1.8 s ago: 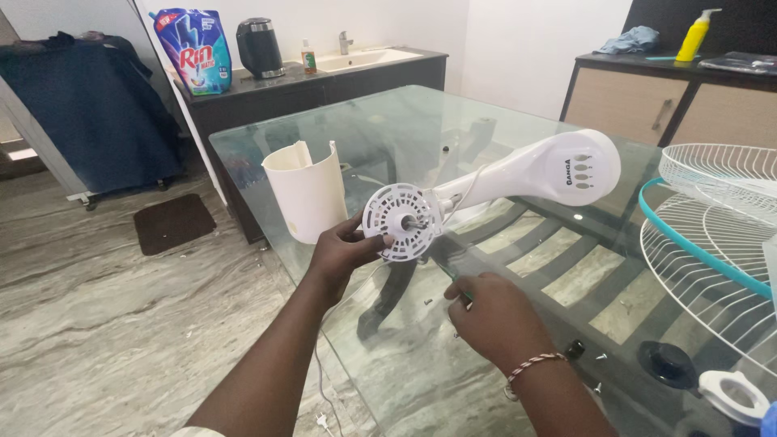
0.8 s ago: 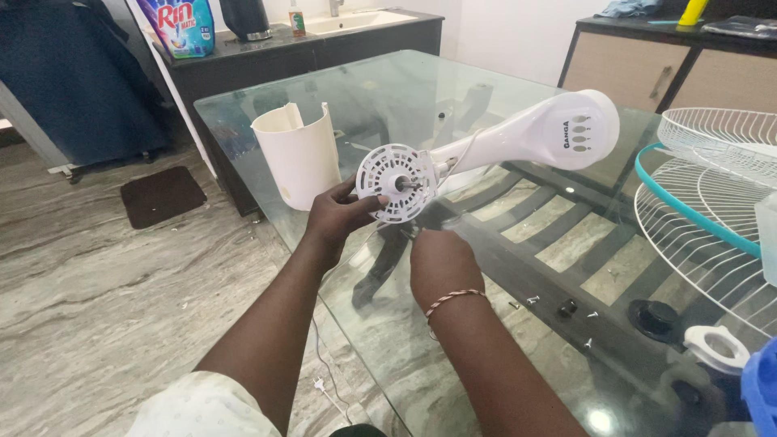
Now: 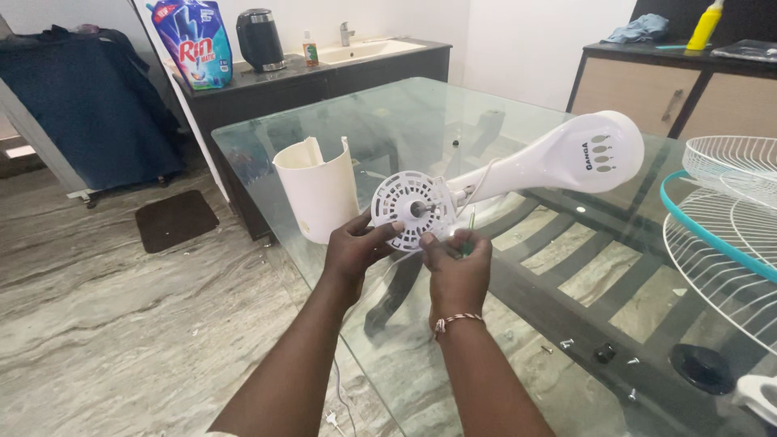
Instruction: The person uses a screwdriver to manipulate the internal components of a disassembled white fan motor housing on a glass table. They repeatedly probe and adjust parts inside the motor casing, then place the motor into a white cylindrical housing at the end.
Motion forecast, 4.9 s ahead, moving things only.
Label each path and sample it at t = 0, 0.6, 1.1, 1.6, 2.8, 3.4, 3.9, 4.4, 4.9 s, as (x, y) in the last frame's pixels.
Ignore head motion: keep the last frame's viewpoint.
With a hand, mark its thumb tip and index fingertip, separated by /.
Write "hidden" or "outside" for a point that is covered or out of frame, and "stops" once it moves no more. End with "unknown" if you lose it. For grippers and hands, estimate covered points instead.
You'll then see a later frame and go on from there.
green-handled screwdriver: (467, 243) (467, 225) (452, 226) (446, 217) (453, 222) (452, 218) (447, 217) stops
right hand: (424, 237)/(457, 231) (418, 229)/(452, 222) (416, 226)/(424, 227) (419, 232)/(424, 226) (420, 238)/(422, 239) (421, 235)/(421, 235) stops

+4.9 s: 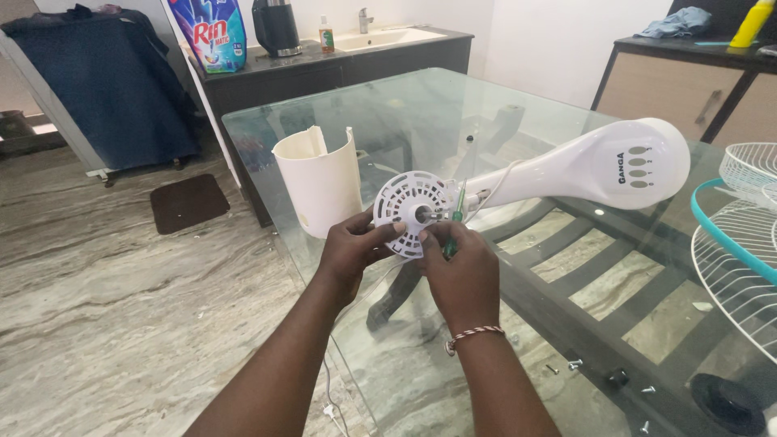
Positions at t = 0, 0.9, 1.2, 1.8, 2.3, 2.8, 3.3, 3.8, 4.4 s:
green-handled screwdriver: (456, 217) (455, 247) (453, 251) (454, 249) (454, 246) (448, 246) stops
right hand: (423, 233)/(430, 234) (448, 248)/(451, 230) (451, 253)/(458, 247) (451, 247)/(460, 245) (454, 246)/(462, 246) (437, 245)/(447, 239) (436, 239)/(447, 242) (439, 236)/(451, 240) (434, 238)/(444, 233)

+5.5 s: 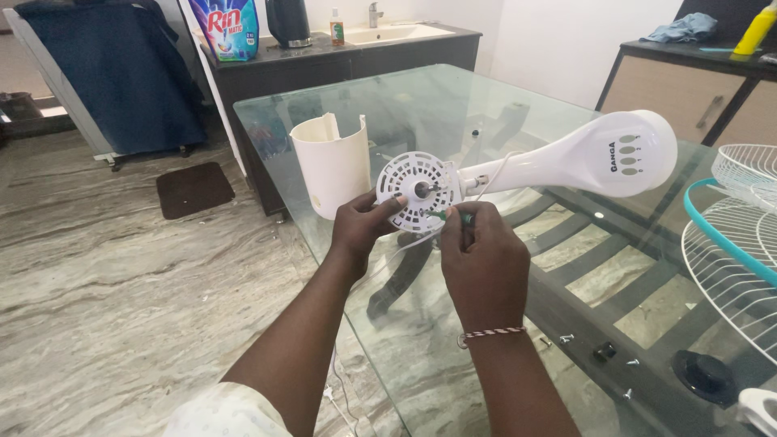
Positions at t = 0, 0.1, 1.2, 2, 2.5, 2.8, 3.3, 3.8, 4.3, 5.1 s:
green-handled screwdriver: (450, 216) (450, 216) (452, 201) (452, 201) (453, 205) (455, 197) (454, 200) (455, 200) (469, 198) (468, 200)
right hand: (449, 211)/(459, 219) (449, 209)/(461, 218) (440, 203)/(448, 193) (446, 197)/(454, 187) (436, 196)/(461, 200) (439, 192)/(454, 173) (425, 198)/(457, 204) (434, 193)/(455, 189) (450, 191)/(472, 192) (447, 192)/(467, 193)

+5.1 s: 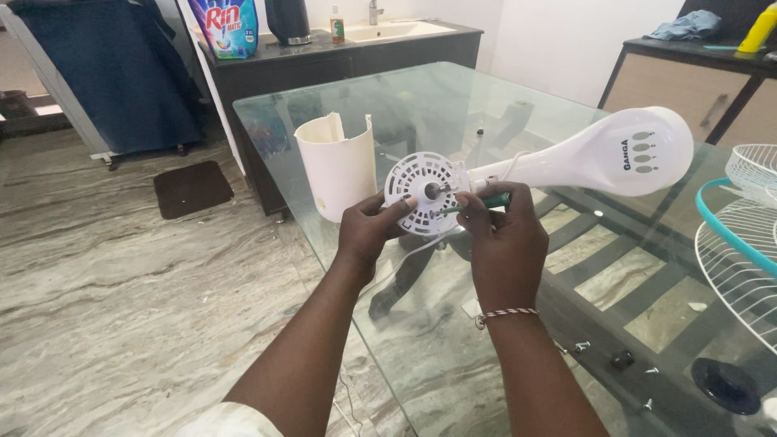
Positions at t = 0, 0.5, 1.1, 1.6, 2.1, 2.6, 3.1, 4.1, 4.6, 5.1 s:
green-handled screwdriver: (481, 203) (457, 199) (459, 205) (448, 207) (446, 205) (446, 209) (452, 202) (457, 203) (462, 195) (468, 213)
right hand: (460, 194)/(480, 195) (460, 193)/(458, 178) (451, 198)/(444, 192) (457, 189)/(446, 176) (457, 196)/(451, 164) (459, 198)/(447, 168) (460, 198)/(461, 154) (459, 185)/(471, 183) (442, 195)/(464, 193) (468, 182)/(490, 221)

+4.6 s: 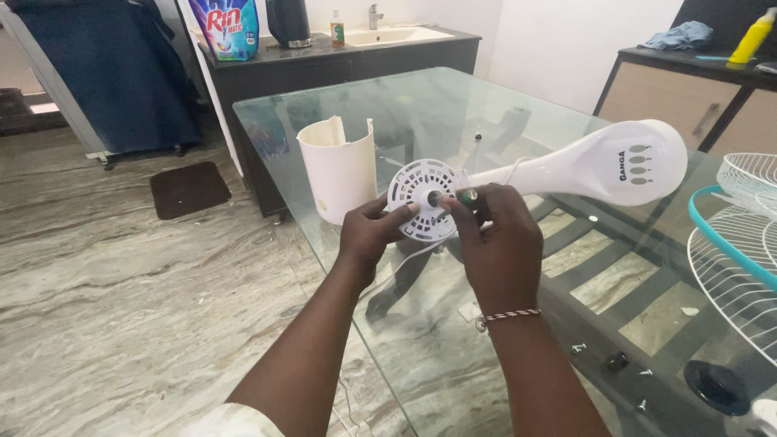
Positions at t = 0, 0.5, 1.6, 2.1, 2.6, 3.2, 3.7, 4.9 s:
green-handled screwdriver: (465, 200) (470, 218) (498, 220) (510, 275) (483, 285) (504, 257) (478, 254) (486, 226)
small metal screw: hidden hidden hidden (486, 327) (474, 303) (460, 275) (432, 259) (417, 234)
left hand: (413, 209)/(408, 196) (410, 210)/(407, 198) (409, 213)/(405, 198) (428, 233)/(410, 197) (426, 242)/(406, 210) (461, 296)/(461, 270) (425, 270)/(422, 255) (421, 235)/(413, 238)
right hand: (445, 200)/(466, 198) (471, 188)/(491, 226) (478, 207)/(495, 232) (495, 293)/(492, 281) (466, 315)/(473, 303) (469, 265)/(485, 266) (449, 265)/(459, 267) (457, 240)/(463, 236)

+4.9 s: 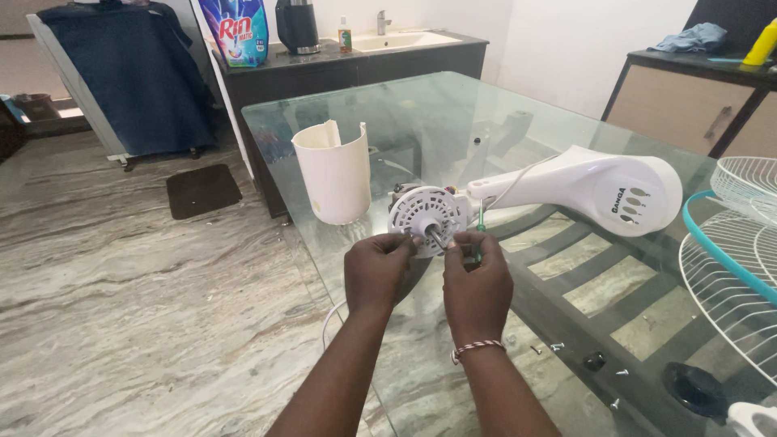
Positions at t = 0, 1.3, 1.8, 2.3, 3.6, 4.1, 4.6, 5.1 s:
green-handled screwdriver: (480, 231) (471, 229) (476, 217) (440, 212) (424, 202) stops
left hand: (417, 239)/(410, 241) (410, 229)/(383, 233) (412, 229)/(393, 223) (409, 234)/(400, 231) (397, 233)/(396, 222) stops
right hand: (451, 244)/(458, 241) (444, 244)/(448, 241) (441, 242)/(449, 235) (412, 242)/(421, 236) (406, 238)/(414, 233) (407, 240)/(417, 233) (404, 243)/(413, 235) (408, 239)/(420, 231)

